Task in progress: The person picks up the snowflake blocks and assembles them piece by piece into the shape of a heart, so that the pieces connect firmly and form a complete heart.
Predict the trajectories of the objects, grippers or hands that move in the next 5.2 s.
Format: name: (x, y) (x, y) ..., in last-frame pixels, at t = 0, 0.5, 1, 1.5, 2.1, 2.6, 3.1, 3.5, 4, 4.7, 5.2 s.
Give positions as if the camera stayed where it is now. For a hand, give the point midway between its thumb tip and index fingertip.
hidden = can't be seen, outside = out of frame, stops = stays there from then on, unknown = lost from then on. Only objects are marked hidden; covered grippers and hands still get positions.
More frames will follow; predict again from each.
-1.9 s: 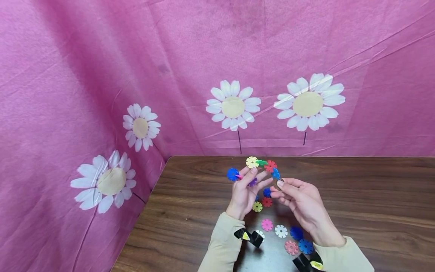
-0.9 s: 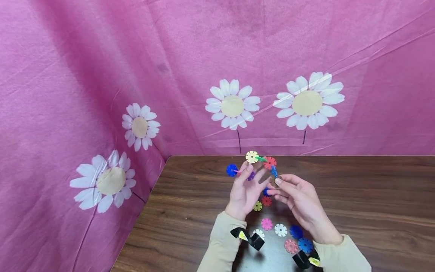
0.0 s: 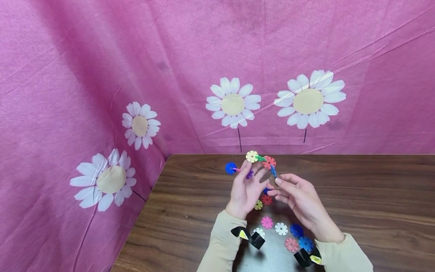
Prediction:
multicolored snowflake block chain: (260, 159) (250, 156) stops
brown snowflake block: (275, 180) (267, 176) stops
pink snowflake block: (268, 223) (268, 223) (268, 223) (268, 223) (268, 223) (269, 223) (270, 220) (270, 207) (274, 188) (273, 186) (272, 184)
left hand: (260, 161) (251, 158) stops
right hand: (283, 181) (292, 178) (273, 209) (273, 227) (276, 228) (277, 228) (277, 225) (273, 212) (279, 192) stops

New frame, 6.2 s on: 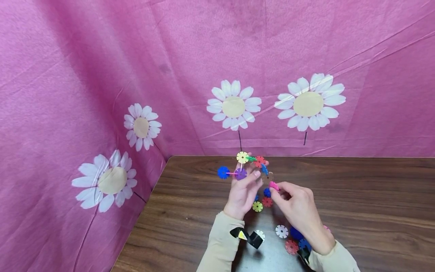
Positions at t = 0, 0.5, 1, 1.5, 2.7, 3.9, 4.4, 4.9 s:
multicolored snowflake block chain: (251, 159) (253, 159) (254, 159) (254, 158) (254, 160) (244, 158) stops
pink snowflake block: (275, 186) (276, 184) (278, 184) (278, 184) (278, 184) (266, 181) stops
left hand: (263, 164) (268, 166) (267, 166) (271, 168) (270, 165) (261, 165) stops
right hand: (279, 192) (282, 190) (283, 189) (283, 189) (283, 189) (289, 194) (287, 232) (289, 236)

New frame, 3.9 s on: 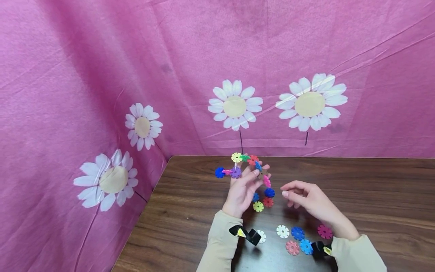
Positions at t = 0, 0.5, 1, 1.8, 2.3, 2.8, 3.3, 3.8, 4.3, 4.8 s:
white snowflake block: (283, 231) (283, 231) (282, 231) (281, 226) (275, 204) (274, 195) (275, 192) (275, 192) (275, 188) (273, 188)
right hand: (290, 194) (288, 232) (290, 236) (288, 230) (282, 205) (283, 196) (284, 193) (283, 193) (284, 190) (281, 188)

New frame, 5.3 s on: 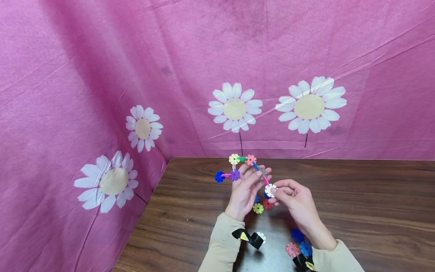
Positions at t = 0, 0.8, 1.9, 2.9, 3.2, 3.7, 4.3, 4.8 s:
multicolored snowflake block chain: (243, 159) (241, 161) (242, 162) (232, 158) stops
brown snowflake block: (262, 172) (261, 173) (263, 174) (251, 168) stops
pink snowflake block: (266, 181) (265, 181) (267, 180) (255, 176) stops
white snowflake block: (271, 190) (270, 190) (272, 189) (260, 184) stops
left hand: (266, 169) (265, 169) (266, 170) (253, 166) stops
right hand: (280, 190) (280, 190) (282, 189) (271, 204) (265, 230) (267, 243) (268, 245) (271, 236)

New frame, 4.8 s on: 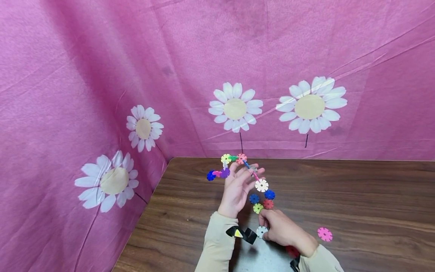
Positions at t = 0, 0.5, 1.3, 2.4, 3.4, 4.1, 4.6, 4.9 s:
white snowflake block: (262, 232) (265, 202) (268, 191) (267, 192) (267, 194) (262, 191) stops
right hand: (271, 236) (272, 205) (277, 195) (277, 198) (276, 198) (272, 198) (289, 191) (312, 188)

